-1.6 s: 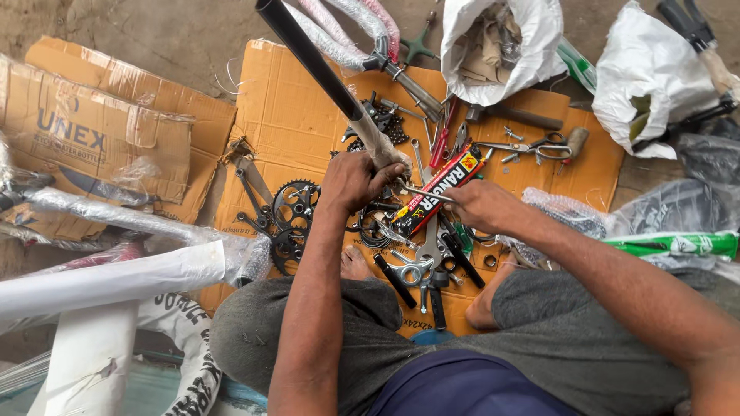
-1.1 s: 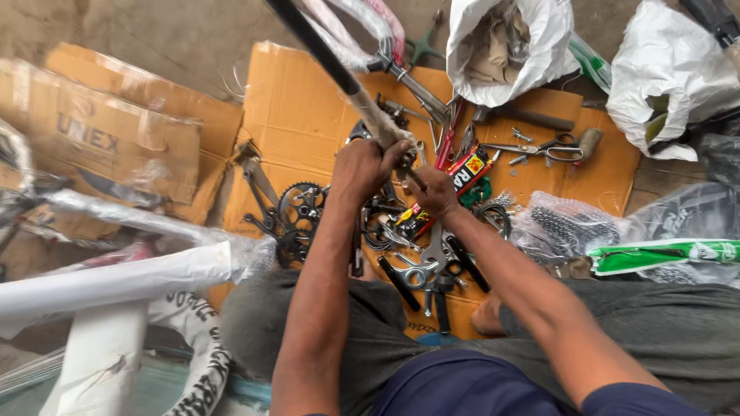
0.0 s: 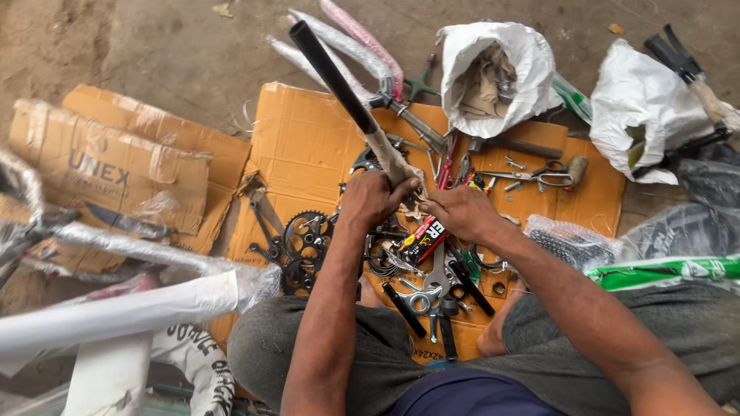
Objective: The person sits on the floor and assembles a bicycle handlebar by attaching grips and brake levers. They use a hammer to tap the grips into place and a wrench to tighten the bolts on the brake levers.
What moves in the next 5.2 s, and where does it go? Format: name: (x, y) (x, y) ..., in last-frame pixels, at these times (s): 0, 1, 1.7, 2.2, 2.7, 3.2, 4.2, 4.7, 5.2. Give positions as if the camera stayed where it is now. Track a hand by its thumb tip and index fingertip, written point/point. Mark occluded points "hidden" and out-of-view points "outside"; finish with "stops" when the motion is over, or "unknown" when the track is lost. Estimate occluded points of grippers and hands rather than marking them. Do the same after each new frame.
black handlebar with wrapped middle and stem: (400, 173) (388, 178) (383, 179) (384, 186) (397, 181) (420, 182) (402, 174) (380, 181) (397, 180)
silver socket wrench: (430, 202) (408, 210) (425, 201) (406, 217) (414, 208) (453, 204) (444, 205) (426, 223) (424, 208)
left hand: (416, 180)/(401, 188) (405, 188)/(393, 192) (400, 188)/(393, 191) (396, 192)/(392, 192) (418, 190)/(407, 196) (439, 200)/(429, 194) (420, 179)/(416, 179) (405, 186)/(385, 192) (416, 188)/(398, 199)
right hand: (423, 207)/(441, 210) (405, 218)/(405, 215) (442, 212)/(445, 206) (398, 218)/(403, 218) (412, 217)/(417, 224) (438, 207)/(446, 208) (422, 197)/(433, 203) (440, 228)/(437, 230) (432, 222)/(438, 220)

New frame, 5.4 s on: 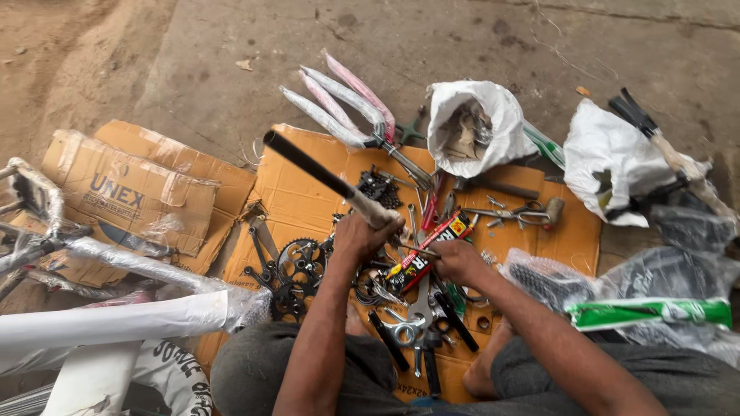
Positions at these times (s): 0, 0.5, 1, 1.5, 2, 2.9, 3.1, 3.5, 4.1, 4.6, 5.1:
black handlebar with wrapped middle and stem: (383, 218) (379, 210) (387, 205) (385, 209) (378, 199) (394, 207) (394, 206) (371, 205) (392, 197) (386, 196) (393, 192)
silver socket wrench: (419, 250) (401, 245) (413, 236) (430, 235) (411, 236) (428, 232) (425, 230) (418, 245) (413, 232) (415, 220) (425, 223)
left hand: (403, 221)/(389, 229) (399, 210)/(386, 218) (412, 210)/(398, 211) (407, 213)/(397, 217) (398, 200)/(391, 206) (416, 212)/(403, 223) (415, 208)/(402, 219) (391, 206)/(384, 210) (412, 198)/(395, 208) stops
right hand: (433, 258)/(437, 257) (398, 242)/(401, 243) (408, 244)/(418, 247) (463, 245)/(463, 236) (409, 235)/(413, 237) (418, 238)/(430, 238) (418, 235)/(432, 236) (440, 247)/(438, 250) (412, 243)/(413, 231) (427, 224)/(432, 225) (429, 234)/(438, 230)

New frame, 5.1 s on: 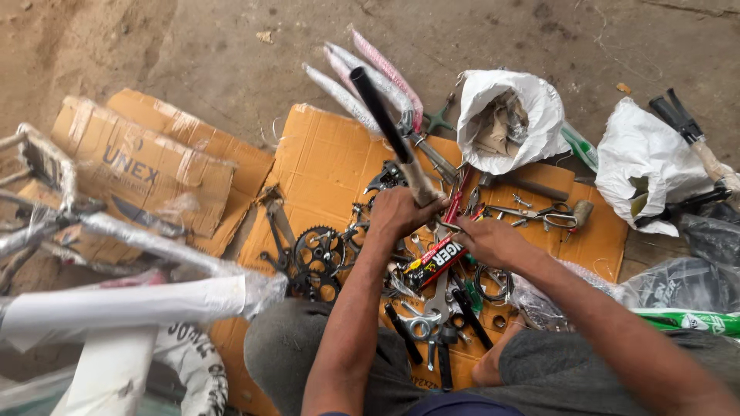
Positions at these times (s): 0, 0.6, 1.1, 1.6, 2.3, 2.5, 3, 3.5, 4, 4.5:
black handlebar with wrapped middle and stem: (425, 194) (408, 198) (421, 181) (429, 194) (404, 205) (404, 209) (410, 203) (377, 174) (366, 199) (365, 274)
silver socket wrench: (453, 226) (448, 231) (441, 227) (459, 230) (442, 241) (441, 244) (443, 244) (494, 221) (501, 218) (503, 235)
left hand: (445, 204)/(427, 212) (431, 189)/(418, 196) (447, 196)/(427, 201) (456, 221)/(440, 223) (429, 208)/(413, 208) (430, 208)/(414, 208) (438, 224)/(421, 220) (395, 173)/(393, 170) (439, 216)/(436, 214) (439, 332)/(434, 331)
right hand: (458, 238)/(466, 234) (467, 229)/(456, 227) (439, 240)/(444, 228) (463, 243)/(456, 233) (465, 248)/(473, 257) (464, 253)/(471, 260) (451, 252)/(451, 247) (479, 251)/(466, 244) (489, 243)/(488, 238) (476, 261)/(477, 255)

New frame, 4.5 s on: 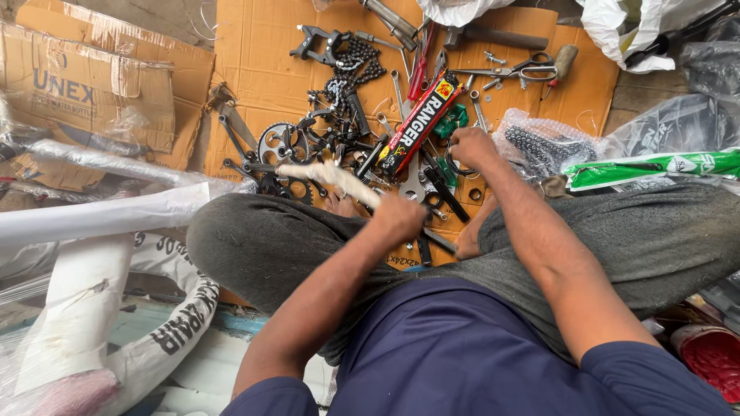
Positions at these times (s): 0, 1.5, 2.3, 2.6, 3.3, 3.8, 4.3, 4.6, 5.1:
black handlebar with wrapped middle and stem: (345, 185) (360, 203) stops
silver socket wrench: (479, 116) (486, 129) stops
black brake lever: (314, 44) (314, 44) (367, 50) (411, 138) (410, 126) (406, 117) (343, 84) (367, 64) (373, 71)
black brake lever: (334, 49) (334, 49) (407, 48) (439, 140) (434, 126) (434, 126) (463, 143) (470, 161) hidden
left hand: (413, 221)/(410, 221) (362, 99)/(353, 89) (378, 38)/(385, 63) (342, 36)/(348, 57) (395, 75)/(392, 90) (416, 103)/(416, 108) (325, 56)/(337, 56) (356, 64)/(357, 52) (395, 80)/(373, 66)
right hand: (452, 149)/(454, 143) (337, 67)/(326, 48) (398, 83)/(398, 71) (433, 157)/(435, 151) (434, 147)/(440, 122) (424, 140)/(426, 130) (454, 146)/(462, 139) (448, 174)/(454, 163) (442, 188)/(450, 173)

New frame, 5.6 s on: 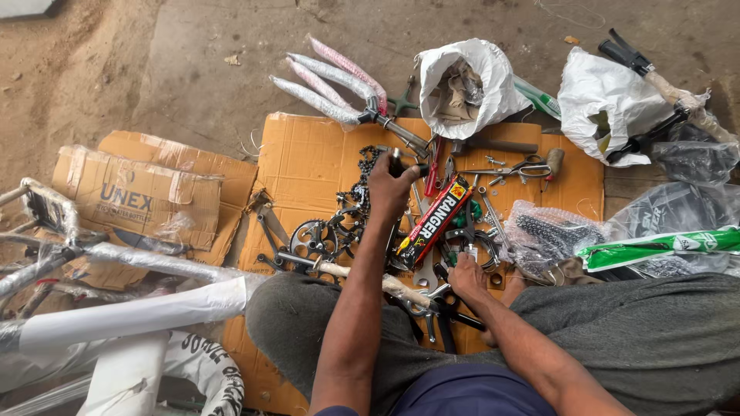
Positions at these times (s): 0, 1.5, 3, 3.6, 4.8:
black brake lever: (397, 164) (422, 176) (377, 151) (384, 163) (453, 185)
green-handled screwdriver: (453, 257) (482, 166) (446, 203) (471, 192) (488, 176)
left hand: (413, 167)/(399, 155) (440, 188)/(438, 176) (385, 157)/(370, 139) (400, 174)/(390, 163) (461, 213)/(456, 206)
right hand: (447, 269)/(459, 259) (479, 181)/(478, 164) (475, 210)/(459, 208) (479, 205)/(478, 189) (471, 199)/(471, 188)

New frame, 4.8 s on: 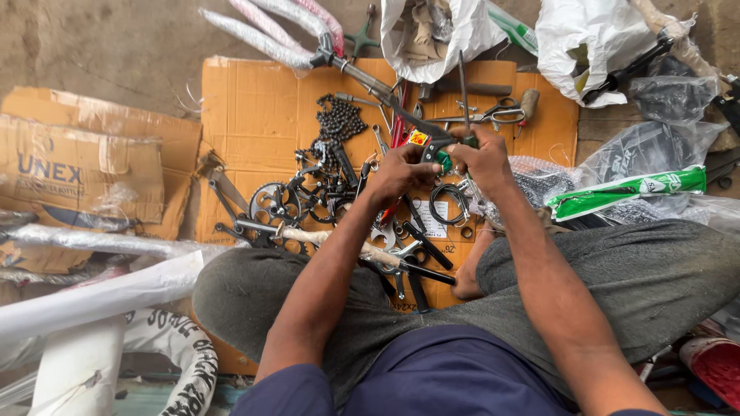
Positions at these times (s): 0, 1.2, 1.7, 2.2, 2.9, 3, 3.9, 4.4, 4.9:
black handlebar with wrapped middle and stem: (361, 248) (361, 248) (361, 248) (361, 248) (361, 248) (361, 248) (348, 213) (324, 165) (318, 153)
black brake lever: (430, 136) (374, 117) (383, 122) (396, 129) (351, 155) (346, 153) (478, 96) (467, 130) (429, 99)
green-handled screwdriver: (468, 125) (434, 173) (450, 170) (465, 176) (470, 172) (467, 167) (476, 177) hidden hidden
left hand: (439, 169)/(434, 160) (382, 128)/(368, 123) (387, 137)/(376, 129) (400, 149)/(387, 143) (363, 168)/(349, 165) (355, 161)/(339, 153) (401, 230)/(397, 228) (380, 159)/(372, 163) (388, 152)/(382, 150)
right hand: (449, 152)/(450, 139) (450, 190)/(445, 176) (481, 182)/(467, 169) (476, 182)/(478, 165) (481, 184)/(483, 179) (461, 179)/(469, 169) (475, 124)/(475, 103) (453, 127)/(450, 141) (398, 117)/(406, 131)

